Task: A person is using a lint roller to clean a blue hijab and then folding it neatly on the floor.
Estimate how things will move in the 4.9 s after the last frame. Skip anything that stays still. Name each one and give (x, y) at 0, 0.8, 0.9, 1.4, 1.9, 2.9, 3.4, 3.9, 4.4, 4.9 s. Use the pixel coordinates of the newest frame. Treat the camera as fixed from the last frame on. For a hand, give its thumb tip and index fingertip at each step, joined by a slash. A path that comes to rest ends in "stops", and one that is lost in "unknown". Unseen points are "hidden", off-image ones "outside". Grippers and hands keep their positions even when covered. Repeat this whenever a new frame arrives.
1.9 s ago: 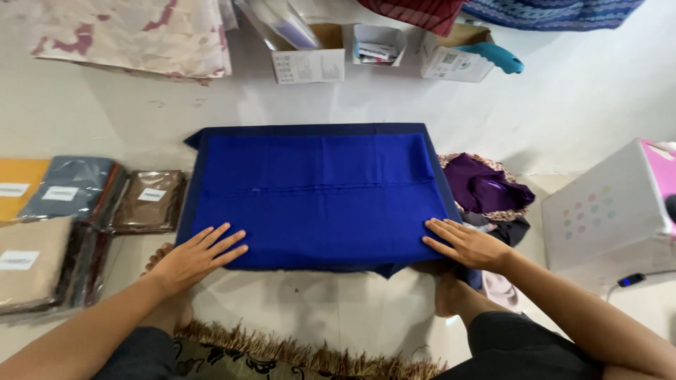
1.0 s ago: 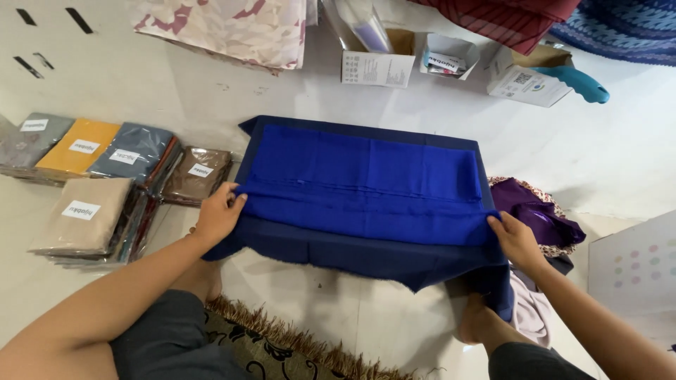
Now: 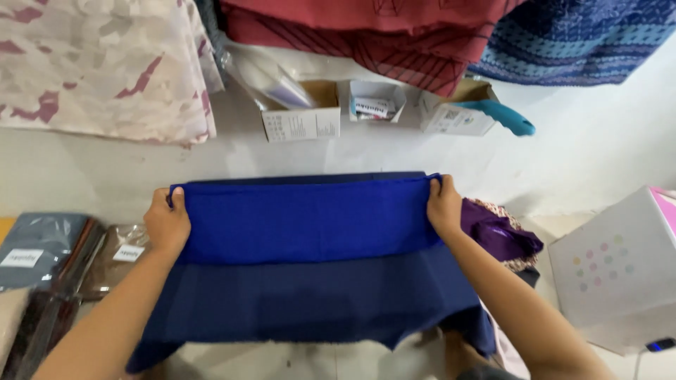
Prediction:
royal blue hijab: (308, 220) (317, 220) (318, 221) (320, 222) (319, 222) (316, 252) stops
teal lint roller: (489, 110) (489, 110) (489, 110) (489, 110) (489, 110) (489, 110) (489, 110) (489, 110) (489, 110) (472, 107)
left hand: (178, 192)/(176, 198) (206, 193)/(201, 198) (207, 194)/(202, 198) (207, 191)/(200, 194) (201, 187)/(202, 186) (196, 217)/(194, 218) (246, 229)/(242, 209) (272, 259)/(268, 229) (250, 254)/(242, 226) (247, 255)/(239, 229)
right hand: (433, 181)/(435, 184) (420, 194)/(425, 197) (420, 194)/(424, 196) (421, 194)/(421, 187) (430, 192)/(431, 190) (435, 219)/(430, 212) (382, 218)/(384, 207) (366, 258)/(366, 229) (432, 224)/(433, 216) (478, 117)/(494, 103)

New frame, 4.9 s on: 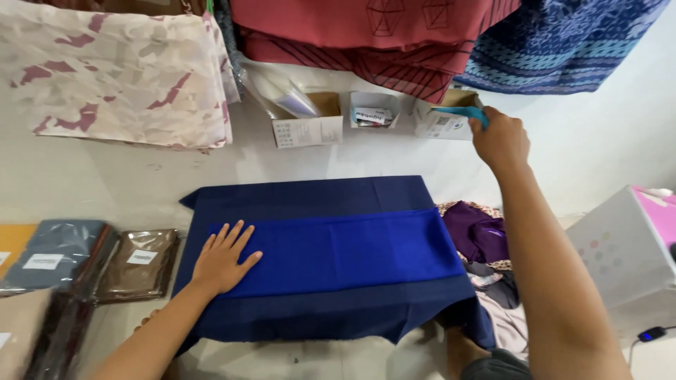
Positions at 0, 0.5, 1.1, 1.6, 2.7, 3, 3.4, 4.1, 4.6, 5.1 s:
teal lint roller: (467, 113) (423, 204) (359, 246) (461, 237) (466, 238) (381, 237) (280, 262) (385, 237) (451, 232) (335, 229)
left hand: (259, 253)/(251, 230) (259, 248)/(249, 224) (257, 247)/(249, 224) (261, 246)/(251, 221) (306, 257)/(301, 232) (298, 254)/(295, 232) (225, 249)/(224, 231) (234, 256)/(229, 234) (236, 258)/(227, 233) (257, 257)/(249, 231)
right hand: (472, 122)/(486, 109) (474, 201)/(463, 183) (396, 240)/(368, 234) (503, 239)/(469, 221) (495, 234)/(473, 224) (415, 235)/(393, 222) (308, 250)/(287, 245) (414, 228)/(392, 226) (482, 231)/(456, 216) (366, 223)/(347, 214)

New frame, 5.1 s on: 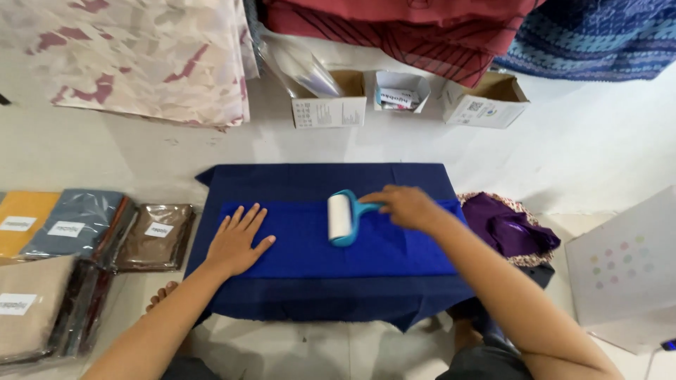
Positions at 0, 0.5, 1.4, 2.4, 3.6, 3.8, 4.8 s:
royal blue hijab: (340, 241) (340, 241) (346, 233) (339, 226) (419, 237) (417, 236) (438, 230)
teal lint roller: (351, 214) (474, 223) (502, 92) (512, 103) stops
left hand: (272, 238)/(264, 212) (275, 238)/(268, 214) (241, 222)/(216, 213) (242, 202)/(244, 186) (467, 239)/(455, 199) (473, 240)/(459, 200) (360, 212)/(369, 212)
right hand: (384, 210)/(364, 200) (509, 220)/(486, 211) (506, 100)/(521, 87) (349, 284)/(329, 211) (454, 253)/(458, 215) (460, 258)/(458, 218) (410, 256)/(411, 243)

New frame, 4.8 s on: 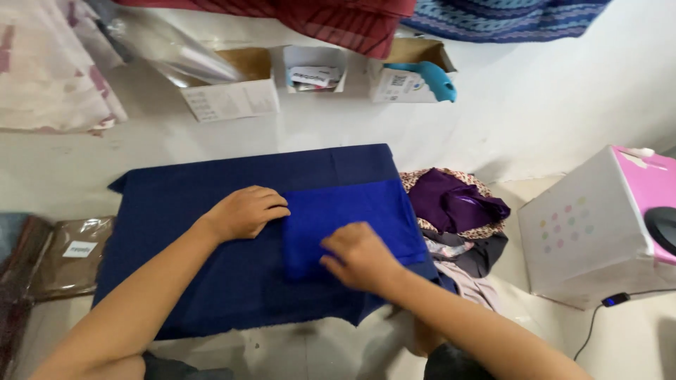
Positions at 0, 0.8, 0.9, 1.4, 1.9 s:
royal blue hijab: (349, 228) (341, 230) (320, 221) (224, 290) (184, 186)
left hand: (273, 212)/(284, 211) (267, 205)/(272, 200) (257, 193)/(258, 188) (82, 182)/(95, 162) (95, 214)/(93, 195)
right hand: (326, 258)/(326, 244) (292, 258)/(287, 255) (317, 232)/(308, 225) (304, 170)/(305, 156) (282, 190)/(267, 176)

